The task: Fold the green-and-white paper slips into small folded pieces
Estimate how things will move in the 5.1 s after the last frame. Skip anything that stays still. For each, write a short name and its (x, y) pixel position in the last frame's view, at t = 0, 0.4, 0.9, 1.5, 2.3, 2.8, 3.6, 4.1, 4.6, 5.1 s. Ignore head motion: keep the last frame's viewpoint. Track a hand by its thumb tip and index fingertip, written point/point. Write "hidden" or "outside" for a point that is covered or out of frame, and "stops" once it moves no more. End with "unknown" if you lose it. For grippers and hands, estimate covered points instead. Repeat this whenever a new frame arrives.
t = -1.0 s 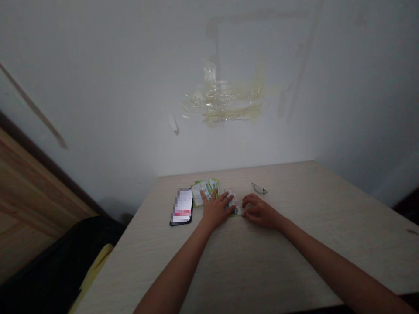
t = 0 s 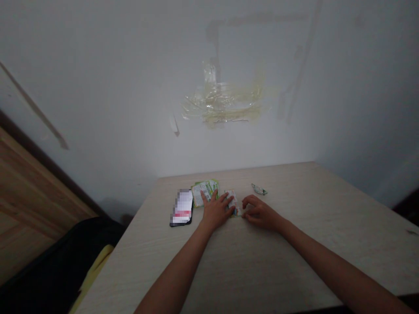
left hand: (235, 207)/(235, 197) (237, 211)/(236, 199) (240, 216)/(237, 202) (239, 218)/(237, 202) (240, 218)/(237, 203) (240, 218)/(237, 202) (240, 217)/(237, 202) (240, 217)/(237, 202) (240, 215)/(237, 201) (238, 210)/(236, 197)
right hand: (246, 217)/(245, 220) (248, 210)/(244, 212) (246, 212)/(244, 214) (242, 205)/(242, 205) (238, 196)/(239, 196) (240, 198)/(240, 202) (241, 204)/(241, 209) (243, 209)/(243, 214) (245, 213)/(243, 217) (246, 215)/(245, 219)

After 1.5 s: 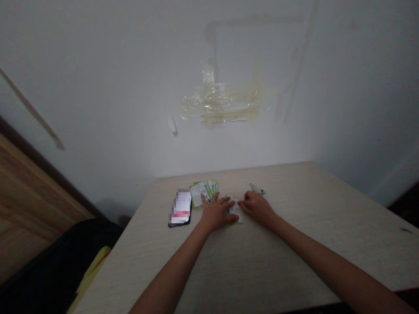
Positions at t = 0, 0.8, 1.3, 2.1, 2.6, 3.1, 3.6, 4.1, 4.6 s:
left hand: (238, 218)/(235, 202) (239, 218)/(236, 203) (239, 218)/(236, 202) (238, 217)/(235, 202) (238, 217)/(235, 202) (238, 215)/(235, 201) (237, 210)/(234, 197) stops
right hand: (241, 205)/(241, 205) (237, 196)/(237, 196) (238, 198)/(239, 202) (239, 204)/(240, 209) (242, 209)/(241, 214) (243, 213)/(241, 217) (245, 215)/(243, 219) (246, 217)/(245, 223) (245, 217)/(246, 223)

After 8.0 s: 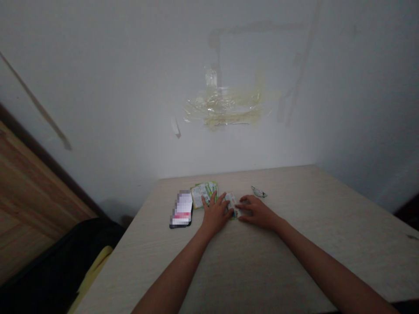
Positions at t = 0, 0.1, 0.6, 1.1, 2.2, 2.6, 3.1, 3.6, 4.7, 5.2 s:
left hand: (233, 210)/(231, 203) (233, 211)/(232, 203) (237, 217)/(235, 206) (236, 215)/(235, 207) (235, 213)/(233, 208) (232, 211)/(227, 193) (232, 212)/(232, 202) (235, 214)/(235, 204) (238, 214)/(236, 204) (234, 207)/(233, 204)
right hand: (241, 219)/(236, 207) (241, 219)/(236, 206) (243, 215)/(238, 207) (243, 215)/(238, 208) (240, 210)/(240, 211) (243, 207)/(237, 197) (247, 206)/(241, 194) (247, 207)/(239, 201) stops

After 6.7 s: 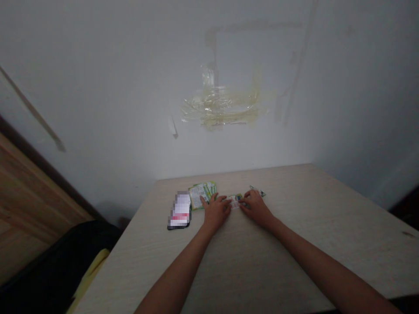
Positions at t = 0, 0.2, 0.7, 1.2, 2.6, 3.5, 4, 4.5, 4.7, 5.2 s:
right hand: (241, 205)/(239, 202) (241, 205)/(240, 205) (239, 208)/(237, 200) (243, 205)/(239, 200) (241, 199)/(237, 195) (244, 213)/(243, 216) (244, 205)/(241, 207) stops

